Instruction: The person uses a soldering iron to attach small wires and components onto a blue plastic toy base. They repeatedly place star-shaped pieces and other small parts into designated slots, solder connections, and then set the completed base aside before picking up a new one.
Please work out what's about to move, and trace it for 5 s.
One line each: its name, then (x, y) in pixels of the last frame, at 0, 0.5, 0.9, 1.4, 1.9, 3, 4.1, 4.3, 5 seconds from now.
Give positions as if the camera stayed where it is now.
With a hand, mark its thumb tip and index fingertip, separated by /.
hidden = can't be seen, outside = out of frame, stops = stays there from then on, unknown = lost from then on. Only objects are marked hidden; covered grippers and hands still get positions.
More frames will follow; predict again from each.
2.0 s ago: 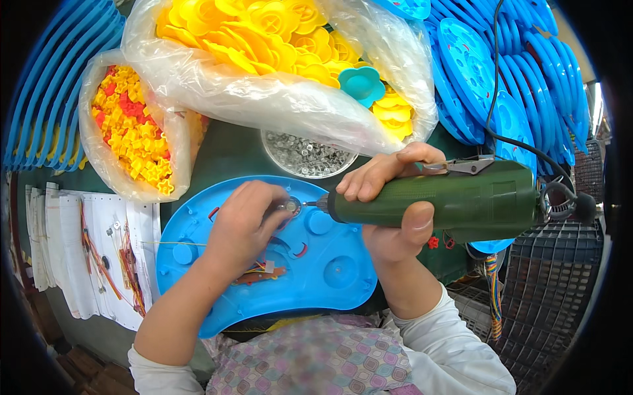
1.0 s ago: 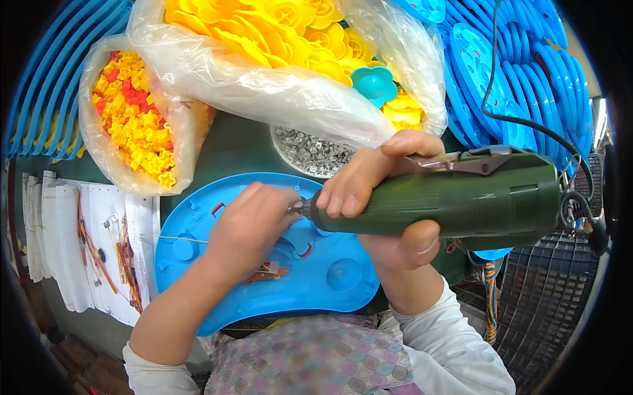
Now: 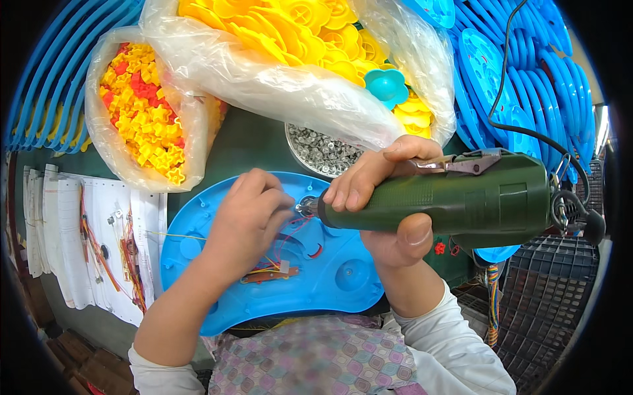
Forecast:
green electric screwdriver: (435, 200) (436, 179) (479, 187) (468, 165) stops
blue toy base with wiring: (274, 249) (274, 249) (272, 248) (268, 245) (263, 246) (263, 246) (264, 235) (266, 234) (271, 233)
circuit board with colored wires: (270, 274) (270, 274) (268, 274) (270, 268) (257, 262) (270, 267) (272, 263) stops
left hand: (288, 219)/(285, 206) (290, 216)/(286, 207) (274, 209)/(272, 195) (232, 242)/(235, 236) (207, 274)/(193, 270) (247, 236)/(251, 234) (236, 238)/(219, 227) (238, 238)/(221, 228) (255, 231)/(252, 210)
right hand: (429, 229)/(386, 137) (380, 242)/(341, 132) (478, 177)/(465, 155) (343, 240)/(356, 216) (254, 261)/(257, 250) (267, 248)/(265, 222) (244, 221)/(238, 219) (245, 222)/(240, 221) (281, 212)/(277, 207)

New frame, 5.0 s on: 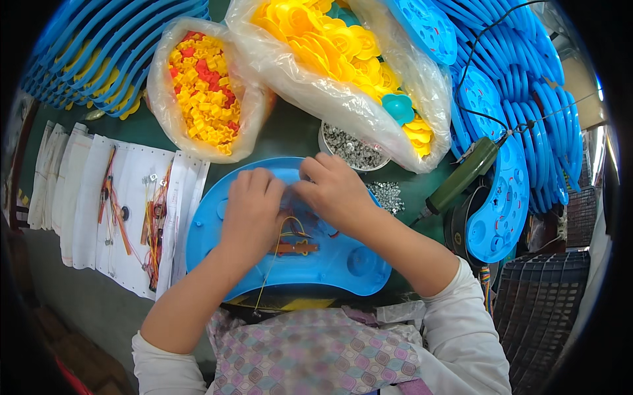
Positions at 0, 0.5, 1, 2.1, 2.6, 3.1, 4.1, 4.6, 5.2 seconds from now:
blue toy base: (422, 25) (422, 25) (422, 25) (422, 25) (422, 25) (422, 25) (422, 25) (399, 4) (319, 207)
teal plastic flower: (398, 109) (398, 109) (398, 109) (398, 109) (398, 109) (390, 112) (368, 244) (368, 244) hidden
yellow plastic flower: hidden hidden hidden hidden hidden hidden hidden (244, 193) (223, 273)
right hand: (305, 198)/(303, 193) (316, 206)/(315, 200) (319, 205)/(323, 203) (348, 215)/(344, 207) (318, 201)/(307, 180) (391, 110)/(393, 98) (402, 51)/(409, 40) (427, 51)/(417, 52) (390, 135)/(370, 120)

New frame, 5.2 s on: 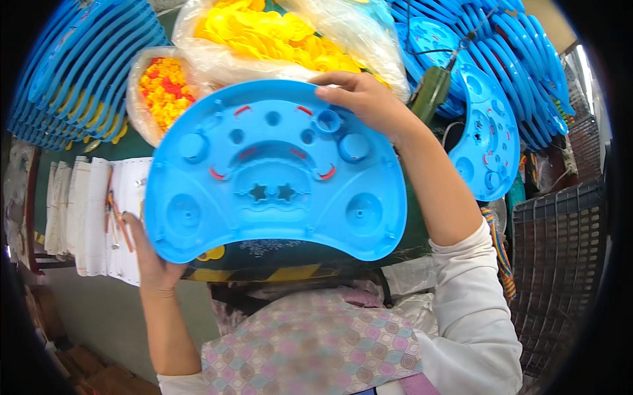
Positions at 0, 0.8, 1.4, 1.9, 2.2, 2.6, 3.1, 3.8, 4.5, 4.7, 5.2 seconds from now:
blue toy base: (275, 168) (273, 183) (267, 187) (266, 187) (266, 185) (264, 194) stops
small yellow star piece: hidden hidden hidden hidden hidden hidden hidden (241, 159) (277, 210) stops
small red star piece: hidden hidden hidden hidden hidden hidden hidden hidden (241, 178) (260, 212) (259, 211)
left hand: (135, 209)/(168, 195) (198, 241)/(178, 223) (205, 237)/(187, 226) (208, 236)/(187, 225) (205, 230)/(186, 216) (228, 235)/(231, 218) (189, 108)/(185, 98) (211, 110)/(207, 95) (238, 177)/(233, 165) (258, 217)/(252, 209) (268, 232)/(263, 224)
right hand: (321, 87)/(310, 84) (343, 195)/(349, 165) (349, 198)/(353, 164) (348, 197)/(352, 163) (350, 196)/(357, 150) (343, 195)/(346, 143) (199, 97)/(196, 93) (251, 166)/(243, 150) (288, 224)/(288, 215) (289, 227)/(288, 218) (296, 250)/(287, 225)

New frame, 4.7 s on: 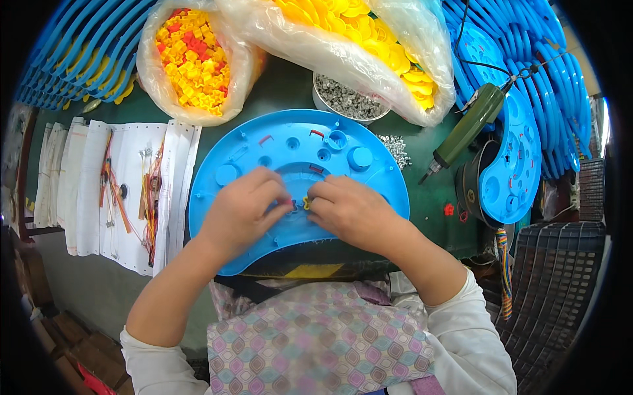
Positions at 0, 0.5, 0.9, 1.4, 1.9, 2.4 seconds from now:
left hand: (283, 207)/(279, 199) (290, 223)/(286, 215) (292, 249)/(292, 208) (266, 225)/(261, 210) (273, 247)/(270, 241) (283, 250)/(285, 249)
right hand: (314, 220)/(316, 211) (319, 246)/(315, 219) (319, 242)/(309, 212) (304, 241)/(306, 237) (319, 249)/(321, 247) (312, 199)/(308, 193)

